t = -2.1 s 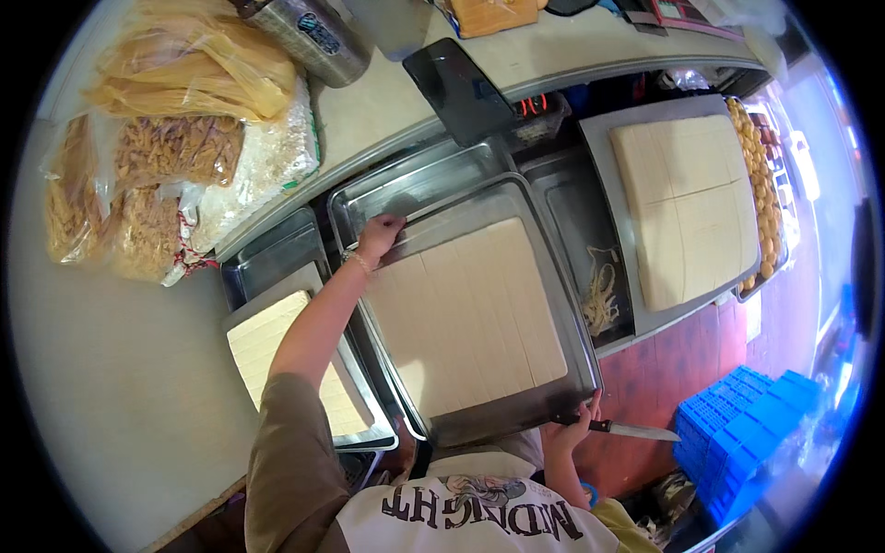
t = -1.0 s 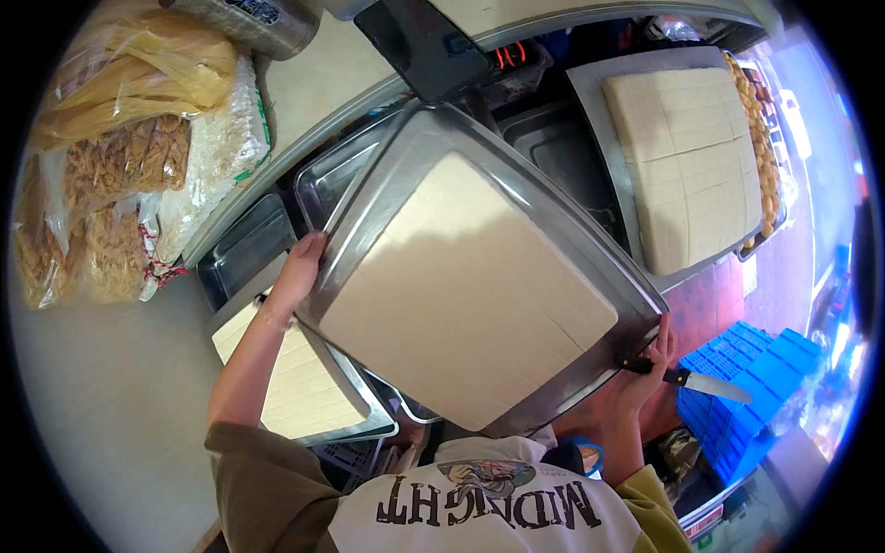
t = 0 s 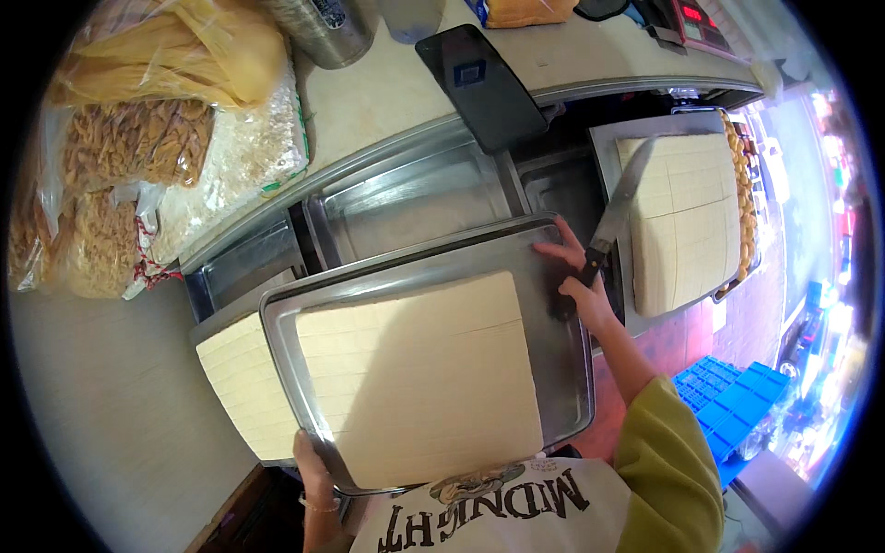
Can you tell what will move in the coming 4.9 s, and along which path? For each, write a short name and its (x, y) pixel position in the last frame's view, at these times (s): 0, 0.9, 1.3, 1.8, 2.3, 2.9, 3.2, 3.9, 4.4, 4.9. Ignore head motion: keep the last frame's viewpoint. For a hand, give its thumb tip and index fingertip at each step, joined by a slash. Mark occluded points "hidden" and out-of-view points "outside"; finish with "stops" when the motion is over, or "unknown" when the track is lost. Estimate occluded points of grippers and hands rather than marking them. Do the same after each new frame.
metal tray with tofu slab: (422, 371) (452, 361) (457, 351) (471, 333) (488, 330) (490, 328) (489, 322) (478, 321) (473, 320) (471, 321)
black-handled knife: (606, 232) (581, 218) (615, 312) (635, 368) (629, 370) (631, 361) (629, 360) (631, 343) (631, 346) (628, 354)
left hand: (300, 430)/(313, 439) (349, 429)/(362, 440) (360, 421)/(373, 429) (378, 413)/(377, 403) (384, 405)/(389, 398) (393, 399)/(389, 391) (393, 393)/(389, 381) (397, 390)/(387, 387) (505, 308)/(504, 262) (512, 315)/(536, 282)
right hand: (566, 291)/(540, 250) (570, 270)/(548, 261) (597, 326)/(589, 300) (603, 375)/(600, 374) (599, 374)/(600, 377) (602, 368)/(614, 361) (597, 368)/(614, 362) (598, 354)/(615, 350) (596, 359)/(615, 355) (594, 362)/(613, 358)

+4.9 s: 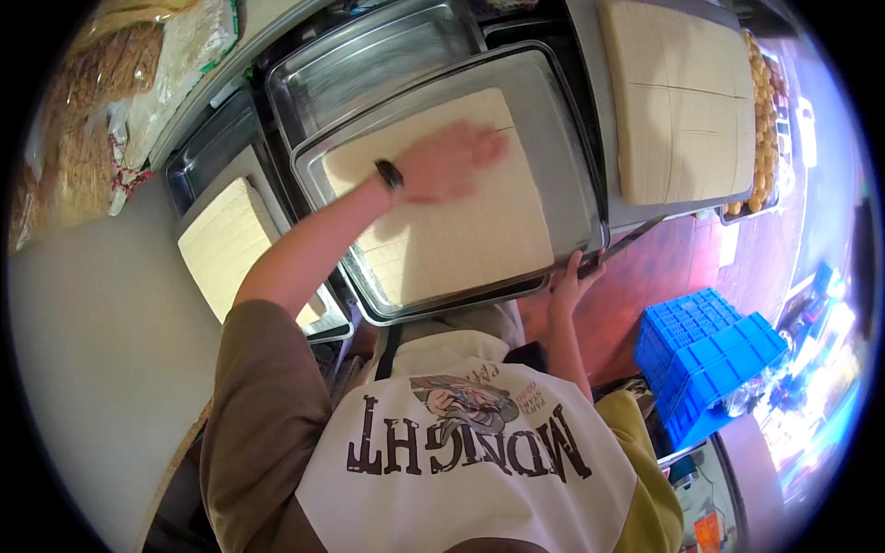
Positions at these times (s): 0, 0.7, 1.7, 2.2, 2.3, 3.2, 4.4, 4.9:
metal tray with tofu slab: (442, 194) (440, 188) (436, 193) (437, 195) (435, 195) (442, 195) (425, 207) (425, 207)
black-handled knife: (617, 249) (612, 256) (616, 252) (618, 251) (617, 249) (618, 251) (605, 281) (473, 244)
left hand: (477, 183)/(505, 148) (514, 276)/(545, 267) (426, 139)/(428, 112) (352, 167)/(351, 150) (348, 165)/(343, 144) (415, 144)/(386, 117) unknown
right hand: (577, 252)/(601, 251) (576, 250)/(601, 248) (581, 247)/(604, 246) (581, 247)/(607, 246) (581, 246)/(606, 244) (581, 246)/(605, 246) (572, 283)/(590, 283) (468, 304)/(495, 279)

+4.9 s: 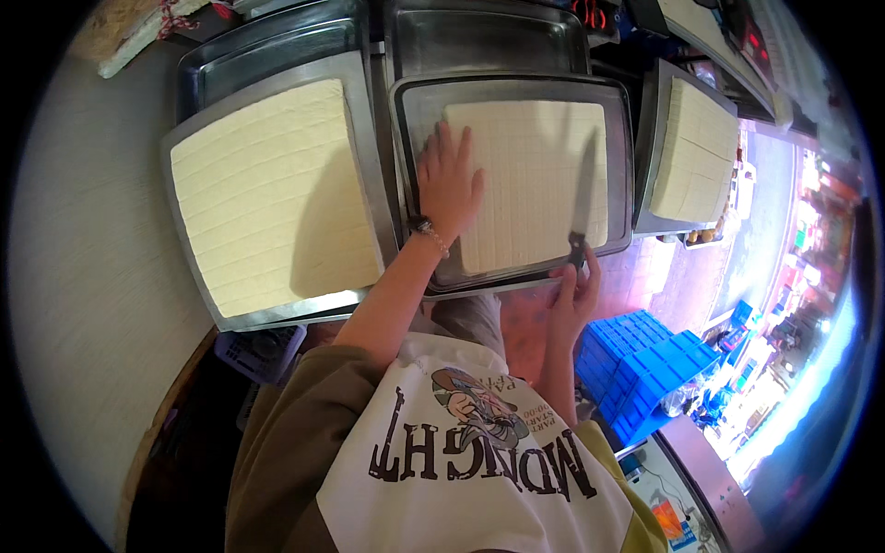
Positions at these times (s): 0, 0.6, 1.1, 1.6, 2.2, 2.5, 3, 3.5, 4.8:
black-handled knife: (581, 218) (546, 158) (540, 162) (536, 157) (535, 158) (534, 165) (538, 186) (539, 204) (543, 247)
left hand: (481, 173)/(463, 129) (523, 175)/(513, 130) (494, 188)/(469, 143) (475, 234)/(451, 190) stops
right hand: (572, 269)/(591, 250) (559, 204)/(562, 175) (554, 207)/(554, 176) (549, 197)/(549, 169) (547, 197)/(546, 170) (545, 204)/(544, 176) (548, 226)/(547, 196) (548, 244)/(549, 212) (552, 289)/(553, 257)

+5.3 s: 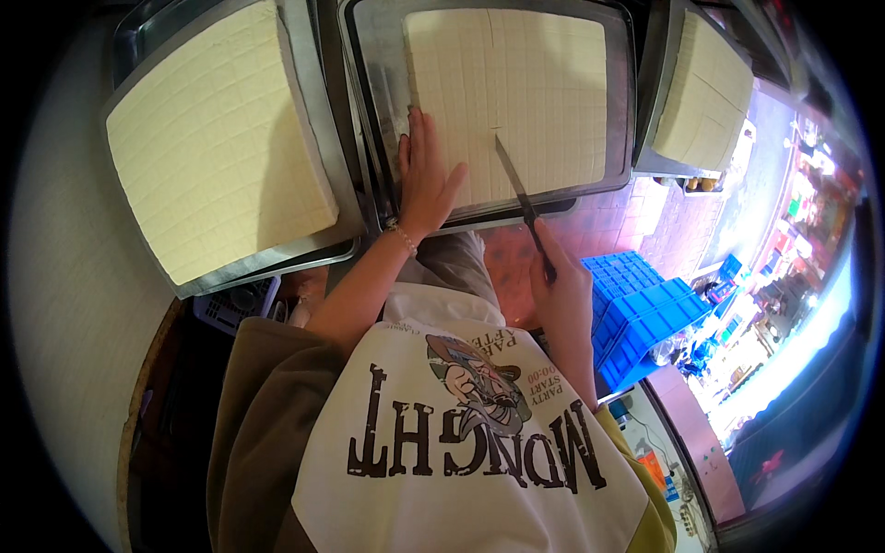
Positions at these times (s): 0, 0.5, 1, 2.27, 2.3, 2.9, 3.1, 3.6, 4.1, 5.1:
black-handled knife: (526, 206) (524, 254) (551, 301) (636, 120) (635, 120) (588, 80) (580, 85) (577, 85) (578, 85) (579, 78)
right hand: (539, 256)/(541, 221) (530, 295)/(536, 266) (565, 347)/(569, 316) (648, 176)/(654, 148) (647, 176)/(653, 147) (599, 136)/(605, 96) (591, 142)/(594, 102) (586, 142)/(591, 103) (583, 143)/(591, 102) (587, 134)/(591, 93)

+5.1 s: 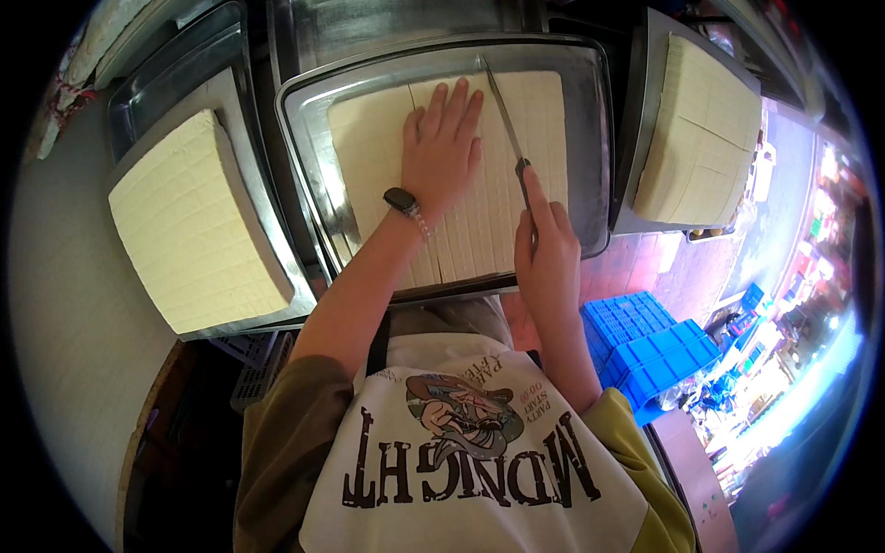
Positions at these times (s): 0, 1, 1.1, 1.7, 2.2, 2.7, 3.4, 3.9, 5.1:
black-handled knife: (519, 153) (523, 195) (525, 199) (525, 218) (526, 232) (527, 250) (529, 271) (529, 283) (537, 361)
left hand: (475, 139)/(479, 97) (483, 141)/(481, 96) (482, 154)/(483, 106) (483, 224)/(491, 180) (485, 224)/(494, 181) (491, 221)/(495, 179) unknown
right hand: (528, 219)/(531, 171) (529, 250)/(532, 202) (530, 253)/(533, 205) (531, 270)/(536, 225) (531, 283)/(536, 240) (531, 298)/(538, 258) (528, 316)/(538, 279) (529, 332)/(539, 295) (544, 405)/(551, 373)

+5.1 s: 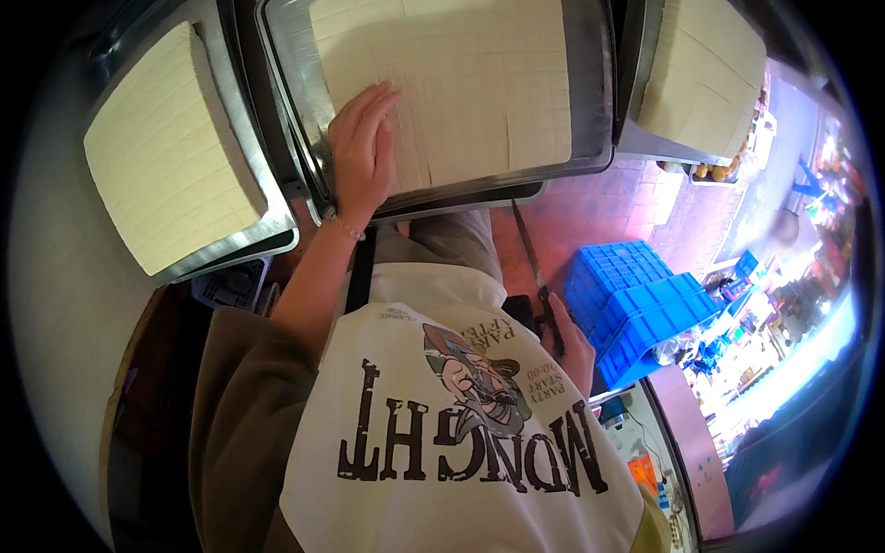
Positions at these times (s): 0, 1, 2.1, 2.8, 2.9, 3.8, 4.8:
black-handled knife: (539, 281) (523, 247) (563, 227) (576, 227) (583, 226) (641, 194) (594, 120)
left hand: (388, 123)/(402, 97) (487, 198)/(489, 147) (484, 220)/(500, 172) (486, 215)/(500, 168) (485, 216)/(500, 171) (505, 181)/(536, 143) (437, 189)/(462, 151)
right hand: (549, 334)/(556, 295) (532, 306)/(544, 271) (556, 303)/(575, 274) (560, 293)/(585, 265) (563, 293)/(589, 266) (621, 259)/(638, 230) (576, 172)/(591, 160)

